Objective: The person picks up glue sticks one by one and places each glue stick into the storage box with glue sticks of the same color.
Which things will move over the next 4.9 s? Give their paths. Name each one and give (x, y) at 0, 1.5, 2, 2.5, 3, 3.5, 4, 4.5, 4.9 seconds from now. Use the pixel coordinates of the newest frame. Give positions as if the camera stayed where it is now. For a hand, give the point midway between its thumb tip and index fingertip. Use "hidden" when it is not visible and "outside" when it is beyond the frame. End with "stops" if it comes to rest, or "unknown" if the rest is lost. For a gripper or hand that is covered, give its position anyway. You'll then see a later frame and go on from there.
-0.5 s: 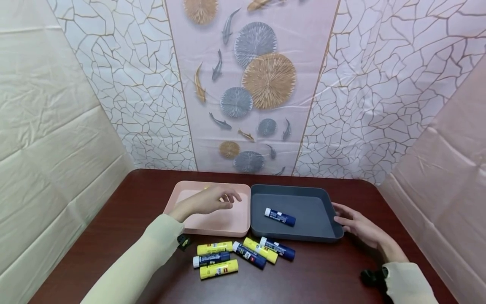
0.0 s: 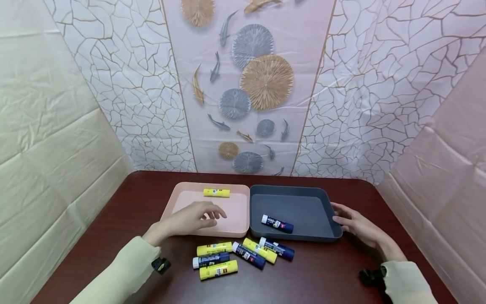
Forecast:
yellow glue stick: (218, 270) (218, 270) (221, 271) (222, 277) (222, 280) (221, 276) (224, 256) (223, 232) (220, 219)
left hand: (226, 218) (230, 266) (226, 271) (225, 276) (228, 278) (228, 273) (229, 255) (229, 232) (225, 219)

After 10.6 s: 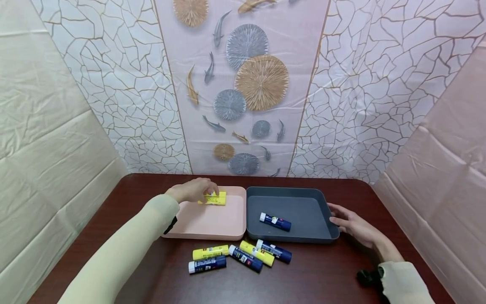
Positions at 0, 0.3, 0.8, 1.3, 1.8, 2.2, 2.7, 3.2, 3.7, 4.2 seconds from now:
left hand: (218, 198) (219, 197) (220, 192) (219, 192) (217, 203) (219, 216) (219, 234) (220, 249) (218, 261) (218, 263)

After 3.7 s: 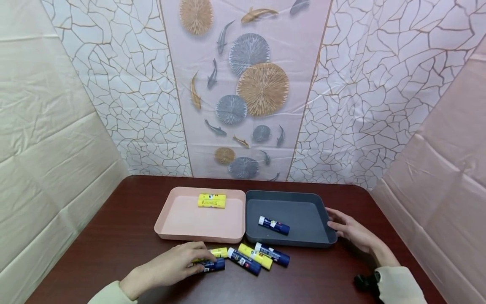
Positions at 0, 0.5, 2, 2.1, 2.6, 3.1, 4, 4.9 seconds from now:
blue glue stick with white end: (209, 267) (208, 267) (211, 270) (211, 269) (219, 258) (232, 244) (252, 225) (265, 210)
left hand: (217, 263) (217, 265) (218, 267) (219, 266) (226, 257) (240, 243) (259, 223) (270, 210)

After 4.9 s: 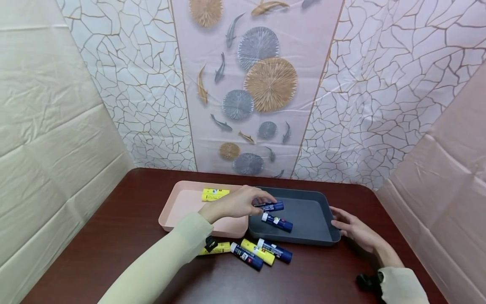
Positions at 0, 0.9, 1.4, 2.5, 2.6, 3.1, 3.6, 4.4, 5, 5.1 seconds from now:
blue glue stick with white end: (269, 207) (279, 199) (284, 196) (281, 198) (280, 199) (276, 204) (275, 204) (273, 197) stops
left hand: (274, 206) (284, 199) (290, 196) (288, 196) (287, 197) (282, 200) (284, 200) (278, 190) (269, 189) (265, 191)

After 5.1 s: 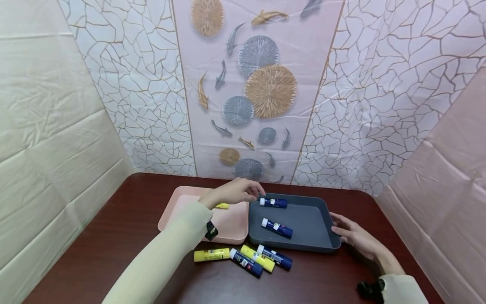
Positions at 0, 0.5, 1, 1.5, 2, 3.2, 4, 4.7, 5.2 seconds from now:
left hand: (265, 196) (241, 199) (229, 211) (224, 223) (221, 237) (220, 253) stops

